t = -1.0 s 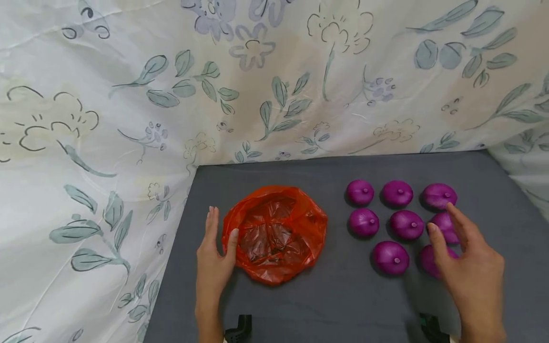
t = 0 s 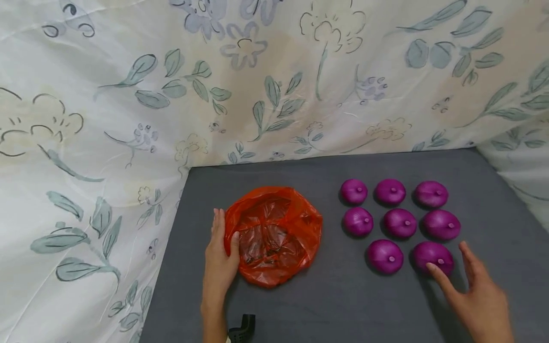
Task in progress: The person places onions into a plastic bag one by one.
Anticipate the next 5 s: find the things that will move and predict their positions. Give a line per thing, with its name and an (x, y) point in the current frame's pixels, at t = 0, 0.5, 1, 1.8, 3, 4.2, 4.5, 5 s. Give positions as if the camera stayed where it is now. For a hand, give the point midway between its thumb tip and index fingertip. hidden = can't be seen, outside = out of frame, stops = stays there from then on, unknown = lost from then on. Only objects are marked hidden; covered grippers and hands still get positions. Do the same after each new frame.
red plastic bag: (274, 236) (283, 236) stops
purple onion: (432, 259) (432, 259) (431, 258) (427, 230) (299, 197) (268, 213) (266, 217) (262, 218)
right hand: (455, 255) (442, 256) (440, 257) (433, 229) (302, 200) (268, 211) (266, 216) (261, 219)

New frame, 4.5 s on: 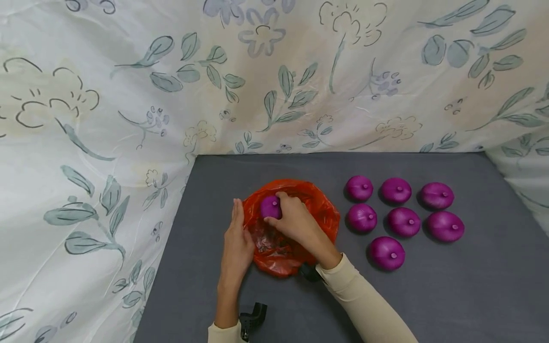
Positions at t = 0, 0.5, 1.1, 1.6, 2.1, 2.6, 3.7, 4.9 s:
right hand: (272, 207) (267, 210) (261, 211) (262, 213) (275, 200) (367, 184) (412, 231) (390, 250)

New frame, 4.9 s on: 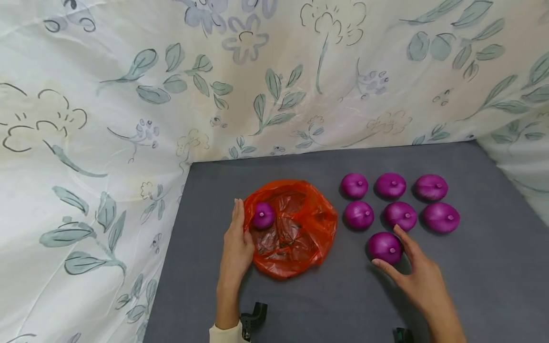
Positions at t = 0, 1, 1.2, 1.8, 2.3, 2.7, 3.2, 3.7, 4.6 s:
purple onion: (385, 248) (384, 241) (383, 235) (352, 213) (325, 200) (306, 194) (280, 193) (276, 195) (280, 201)
right hand: (388, 245) (386, 239) (383, 233) (353, 213) (327, 201) (307, 195) (281, 193) (276, 193) (282, 198)

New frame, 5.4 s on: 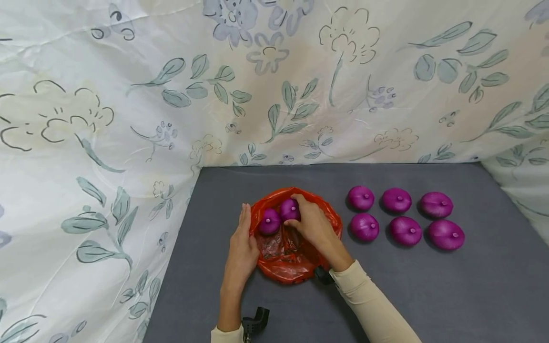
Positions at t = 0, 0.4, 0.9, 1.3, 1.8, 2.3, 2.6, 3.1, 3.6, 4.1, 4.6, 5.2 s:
right hand: (290, 209) (292, 210) (294, 209) (296, 207) (307, 202) (324, 201) (345, 198) (384, 196) (436, 198) (481, 210) (492, 222) (483, 231)

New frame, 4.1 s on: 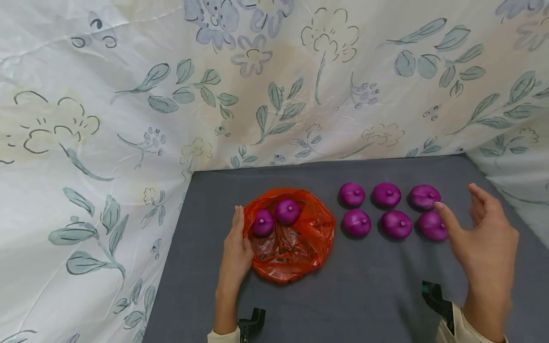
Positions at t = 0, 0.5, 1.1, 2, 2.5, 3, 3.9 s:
purple onion: (434, 226) (434, 226) (434, 226) (434, 226) (434, 224) (434, 223) (450, 217)
right hand: (463, 197) (474, 207) (467, 216) (444, 220) (443, 221) (443, 220) (464, 214)

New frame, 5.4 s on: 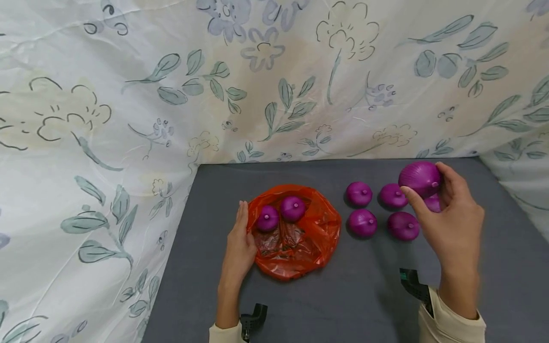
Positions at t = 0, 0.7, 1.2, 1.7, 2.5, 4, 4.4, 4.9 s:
purple onion: (419, 179) (352, 181) (317, 191) (295, 209) (312, 211) stops
right hand: (426, 177) (353, 181) (317, 190) (294, 208) (313, 209) (312, 208) (329, 197) (379, 188)

